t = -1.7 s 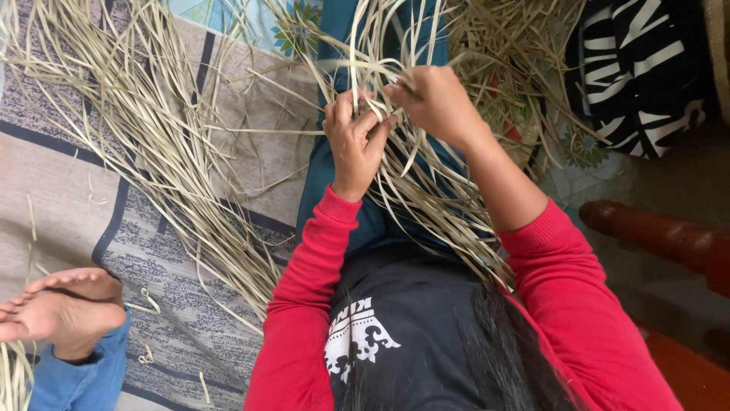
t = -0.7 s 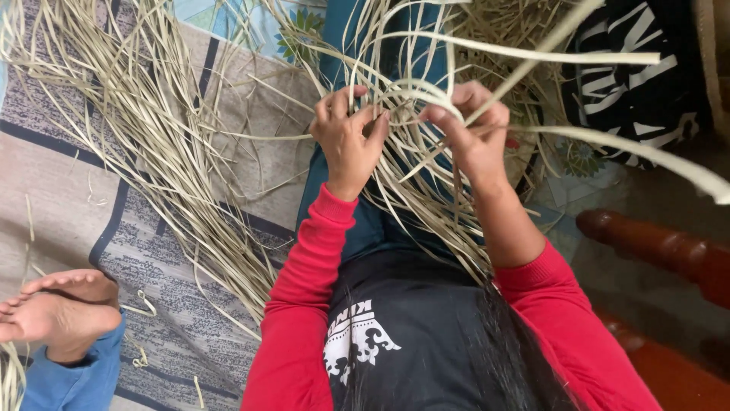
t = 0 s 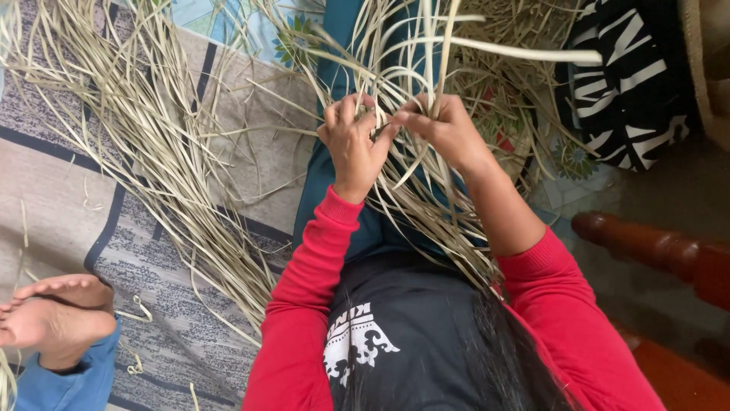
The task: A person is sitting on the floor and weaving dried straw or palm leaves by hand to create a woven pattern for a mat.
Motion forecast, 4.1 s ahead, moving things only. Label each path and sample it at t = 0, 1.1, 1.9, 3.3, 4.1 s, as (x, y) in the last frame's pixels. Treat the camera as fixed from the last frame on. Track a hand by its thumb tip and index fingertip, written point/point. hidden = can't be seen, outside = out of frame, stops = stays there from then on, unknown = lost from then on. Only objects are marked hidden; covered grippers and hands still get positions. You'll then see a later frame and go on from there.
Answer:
left hand: (397, 123)/(383, 127) (392, 115)/(389, 115) (394, 115)/(381, 115) (390, 101)/(379, 114) (393, 105)/(379, 101)

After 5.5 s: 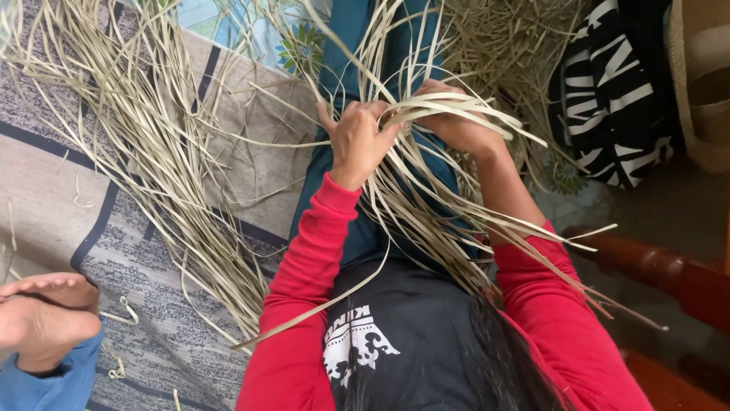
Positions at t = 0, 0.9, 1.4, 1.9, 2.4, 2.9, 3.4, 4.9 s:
partly woven bunch of dried palm strips: (401, 139) (401, 136) (401, 133) (403, 136) (398, 139) (395, 135) (379, 134) (382, 147)
left hand: (401, 125)/(389, 114) (402, 119)/(395, 113) (400, 118)/(399, 105) (400, 111)/(394, 110) (403, 113)/(394, 116) (400, 99)/(383, 111) (314, 30)/(249, 23) (359, 138)/(351, 130)
right hand: (412, 119)/(411, 111) (405, 113)/(406, 103) (405, 126)/(408, 123) (409, 124)/(412, 117) (398, 144)/(400, 137) (398, 198)/(432, 126) (413, 216)/(457, 137) (409, 152)/(397, 121)

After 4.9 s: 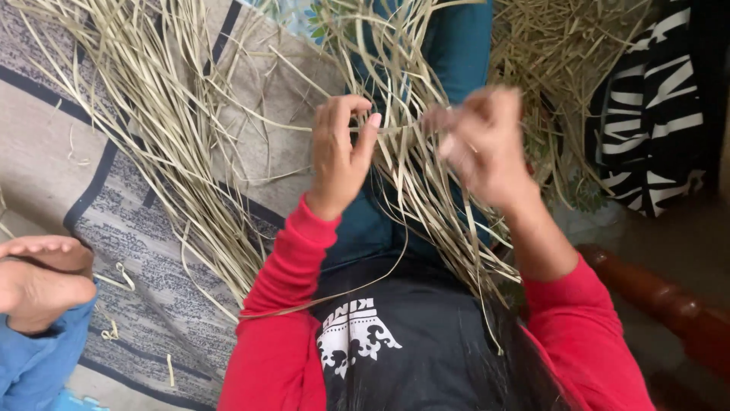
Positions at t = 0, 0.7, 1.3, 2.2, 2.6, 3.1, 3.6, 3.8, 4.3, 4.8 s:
partly woven bunch of dried palm strips: (408, 135) (401, 132) (404, 122) (391, 122) (383, 122) (390, 121) (396, 128) (388, 136) (394, 134) (391, 120)
left hand: (384, 123)/(376, 113) (383, 121)/(375, 130) (381, 123)/(372, 125) (360, 130)/(354, 127) (351, 127)/(349, 124) (356, 133)/(360, 127) (368, 137)/(364, 135) (366, 131)/(364, 133) (369, 136)/(368, 135) (360, 121)/(362, 126)
right hand: (438, 143)/(428, 109) (429, 178)/(446, 168) (378, 83)/(385, 89) (391, 145)/(386, 142) (391, 154)/(387, 142) (372, 148)/(376, 146) (381, 120)/(384, 128) (376, 107)/(371, 105) (364, 106)/(368, 106) (374, 150)/(377, 142)

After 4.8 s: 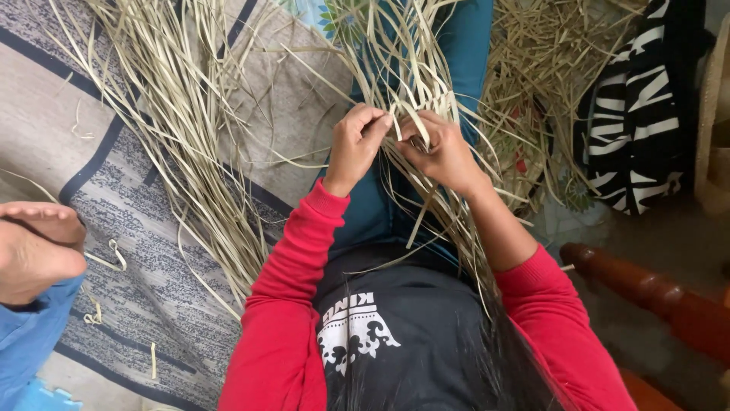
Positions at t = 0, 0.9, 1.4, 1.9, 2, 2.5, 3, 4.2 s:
left hand: (389, 117)/(390, 123) (396, 122)/(386, 123) (392, 118)/(386, 118) (405, 125)/(395, 132) (405, 122)/(396, 136) (415, 130)/(397, 143) (398, 121)/(391, 135) (407, 118)/(395, 134)
right hand: (399, 148)/(404, 140) (407, 126)/(414, 122) (396, 136)/(417, 149) (409, 119)/(410, 133) (412, 107)/(411, 119) (411, 97)/(419, 112) (409, 151)/(410, 145) (413, 140)/(413, 141)

